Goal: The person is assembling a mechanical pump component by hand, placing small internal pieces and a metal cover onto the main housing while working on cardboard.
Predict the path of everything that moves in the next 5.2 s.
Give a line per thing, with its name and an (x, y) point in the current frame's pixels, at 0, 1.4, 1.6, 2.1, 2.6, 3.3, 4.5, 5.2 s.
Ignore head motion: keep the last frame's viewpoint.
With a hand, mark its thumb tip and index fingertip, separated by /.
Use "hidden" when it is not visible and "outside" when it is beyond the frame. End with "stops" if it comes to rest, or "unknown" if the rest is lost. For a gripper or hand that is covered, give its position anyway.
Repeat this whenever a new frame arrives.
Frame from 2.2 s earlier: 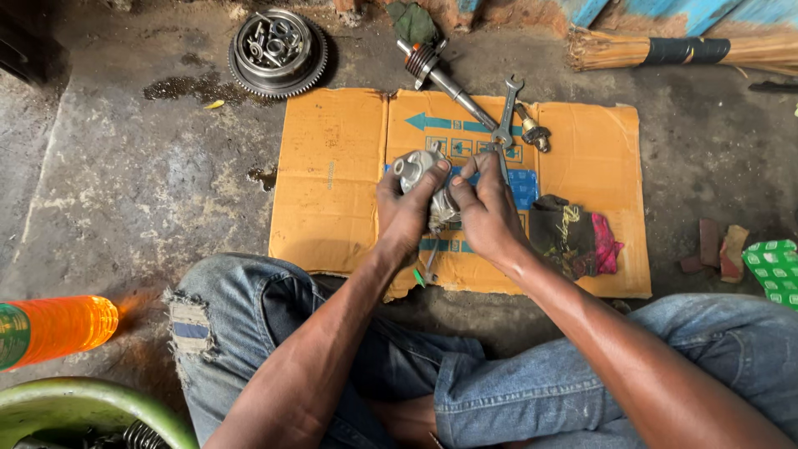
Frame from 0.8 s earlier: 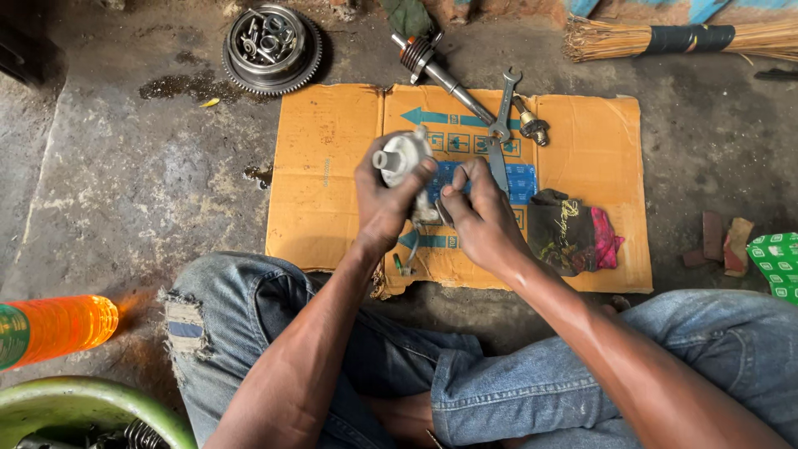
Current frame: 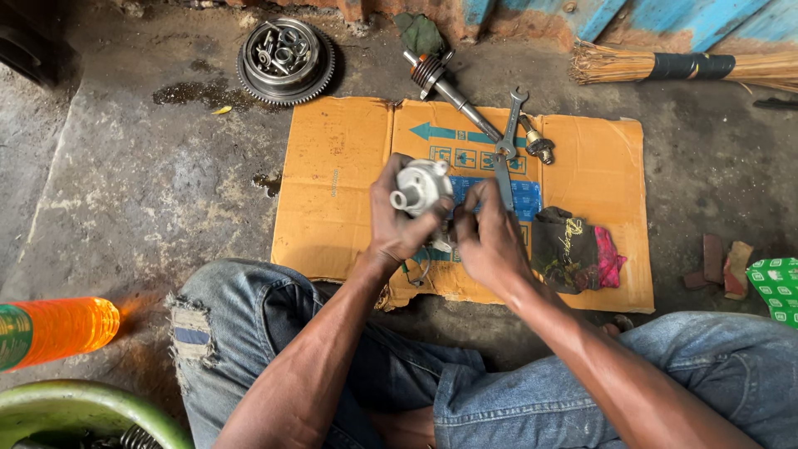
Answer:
silver metal housing with green-tipped wire: (425, 196) (414, 190) (420, 207) (417, 208) (422, 207) (420, 213) (446, 226) (442, 223)
small folded piece of sandpaper: hidden hidden hidden (446, 225) (449, 221) (453, 216) (477, 219) (473, 218)
left hand: (444, 203)/(425, 175) (426, 191)/(425, 166) (407, 184)/(424, 156) (410, 158)/(439, 178) (409, 159)/(430, 178) (400, 162)/(444, 180) (474, 239)/(468, 226) (469, 237)/(457, 227)
right hand: (465, 216)/(468, 210) (475, 191)/(486, 183) (455, 202)/(466, 181) (433, 239)/(432, 230) (436, 254)/(422, 253) (451, 210)/(449, 200) (467, 207)/(468, 208) (470, 202)/(466, 202)

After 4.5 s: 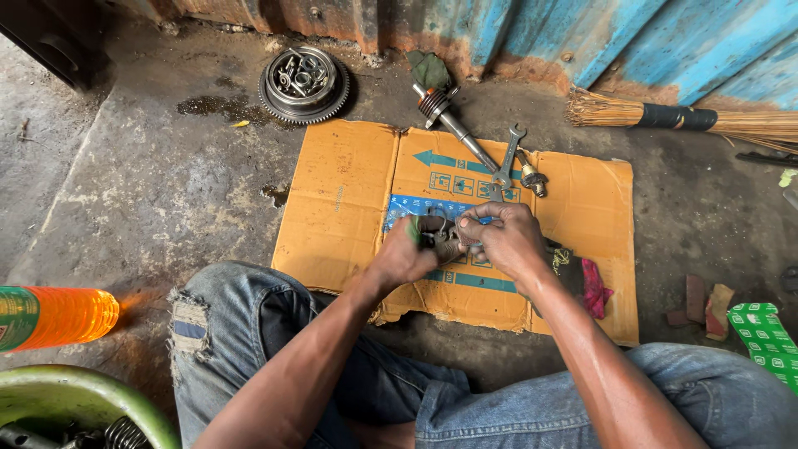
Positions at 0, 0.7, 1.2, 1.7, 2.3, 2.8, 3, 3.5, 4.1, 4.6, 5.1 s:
left hand: (465, 253)/(460, 241) (461, 251)/(450, 241) (437, 243)/(444, 231) (444, 242)/(437, 243) (446, 241)/(439, 243) (436, 242)/(437, 235) (442, 240)/(438, 239) (445, 253)/(453, 245) (447, 254)/(457, 247) (447, 255)/(452, 249) (443, 254)/(440, 252)
right hand: (461, 223)/(461, 224) (464, 219)/(460, 218) (460, 226)/(466, 226) (461, 225)/(469, 223) (461, 226)/(471, 224) (458, 231)/(462, 232) (458, 232)/(459, 232) (465, 224)/(467, 223) (461, 226)/(463, 238) (456, 227)/(462, 232) (451, 236)/(453, 237)

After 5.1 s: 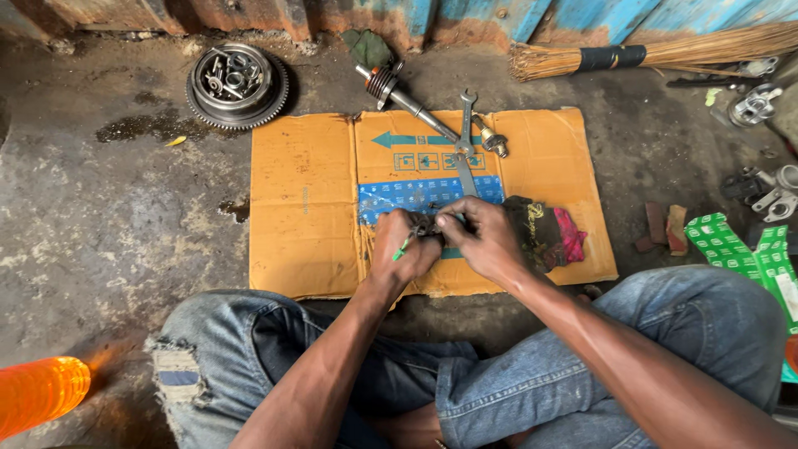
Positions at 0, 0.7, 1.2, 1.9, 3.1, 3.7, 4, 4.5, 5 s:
small folded piece of sandpaper: hidden hidden (444, 211) (448, 207) (446, 225) (448, 226) (447, 227) (450, 228) hidden
right hand: (436, 215)/(438, 215) (443, 213)/(440, 211) (438, 212)/(437, 208) (440, 209)/(444, 208) (439, 224)/(444, 226) (444, 217)/(448, 219) (441, 216)/(444, 216) (444, 219)/(447, 221) (451, 208)/(446, 204)

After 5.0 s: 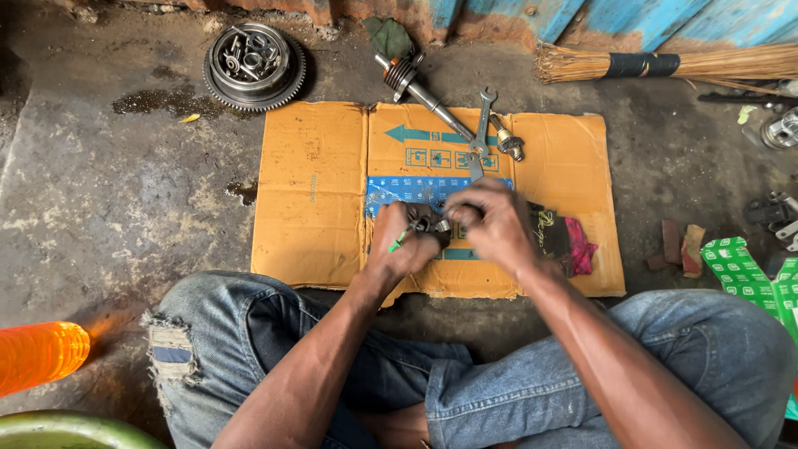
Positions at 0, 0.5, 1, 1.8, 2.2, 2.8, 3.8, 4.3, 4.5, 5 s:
silver metal housing with green-tipped wire: (431, 224) (429, 229) (426, 225) (427, 224) (430, 227) (431, 229) (444, 229) (451, 230) stops
left hand: (438, 232)/(427, 233) (438, 237)/(433, 232) (438, 230)/(432, 228) (438, 230)/(436, 228) (442, 232)/(440, 219) (439, 235)/(434, 230) (451, 268)/(446, 220) (455, 258)/(440, 195) (455, 258)/(442, 207) (455, 258)/(433, 220)
right hand: (457, 212)/(453, 208) (454, 211)/(450, 209) (463, 206)/(458, 203) (464, 211)/(454, 211) (469, 210)/(458, 207) (471, 206)/(461, 206) (457, 212)/(454, 198) (457, 209)/(453, 192) (452, 211)/(449, 204) (454, 210)/(453, 204)

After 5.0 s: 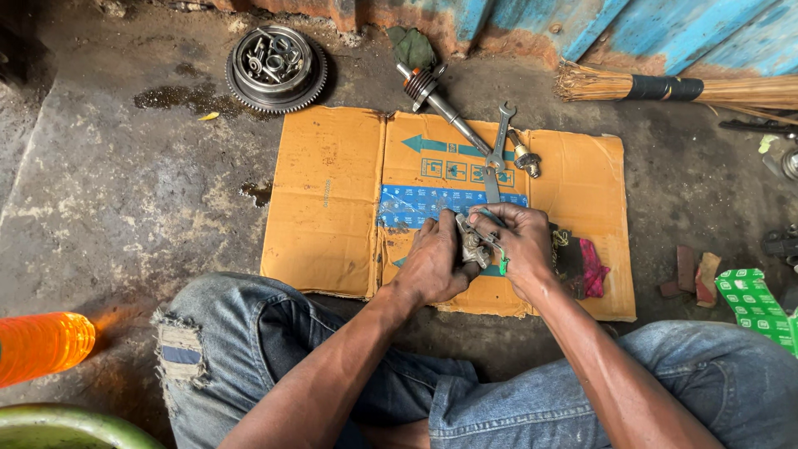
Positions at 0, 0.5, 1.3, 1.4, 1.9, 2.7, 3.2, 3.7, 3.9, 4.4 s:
silver metal housing with green-tipped wire: (471, 242) (472, 246) (471, 242) (471, 244) (473, 245) (474, 253) (471, 248) (475, 257) stops
left hand: (472, 269)/(451, 229) (473, 268)/(449, 224) (471, 267)/(452, 227) (471, 267)/(449, 226) (473, 267)/(449, 223) (469, 276)/(449, 220) (462, 277)/(453, 233) (468, 281)/(460, 233) (468, 284)/(461, 239) (464, 282)/(467, 235)
right hand: (474, 221)/(473, 215) (468, 220)/(467, 207) (463, 220)/(461, 209) (463, 220)/(460, 209) (462, 225)/(458, 213) (469, 236)/(461, 228) (473, 234)/(475, 224) (490, 244)/(469, 232) (491, 245)/(470, 234) (493, 249)/(470, 245)

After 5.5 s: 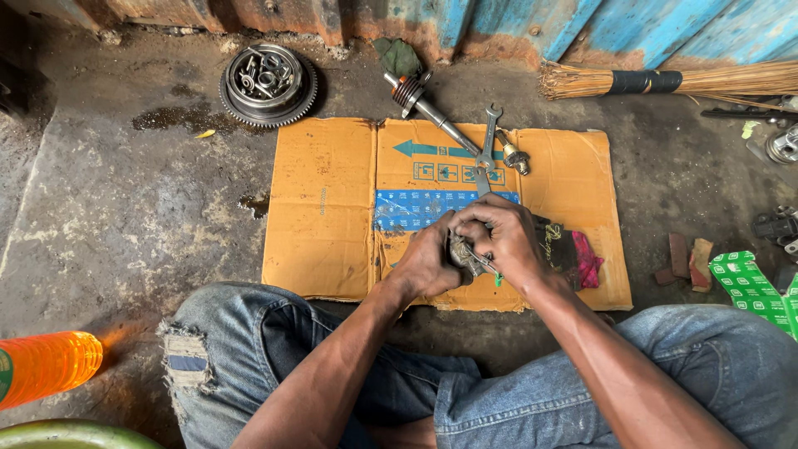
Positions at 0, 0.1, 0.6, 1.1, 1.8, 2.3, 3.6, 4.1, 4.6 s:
silver metal housing with green-tipped wire: (463, 252) (461, 252) (464, 254) (466, 250) (462, 243) (450, 238) (445, 235) (451, 237) (449, 241)
left hand: (468, 276)/(466, 228) (470, 277)/(469, 223) (466, 279)/(474, 227) (469, 282)/(471, 228) (488, 263)/(456, 234) (459, 241)/(451, 212) (454, 247)/(453, 224) (458, 244)/(457, 223) (457, 247)/(460, 229)
right hand: (478, 238)/(459, 222) (476, 238)/(456, 225) (472, 225)/(454, 221) (474, 212)/(459, 211) (494, 184)/(491, 177) (455, 231)/(455, 220) stops

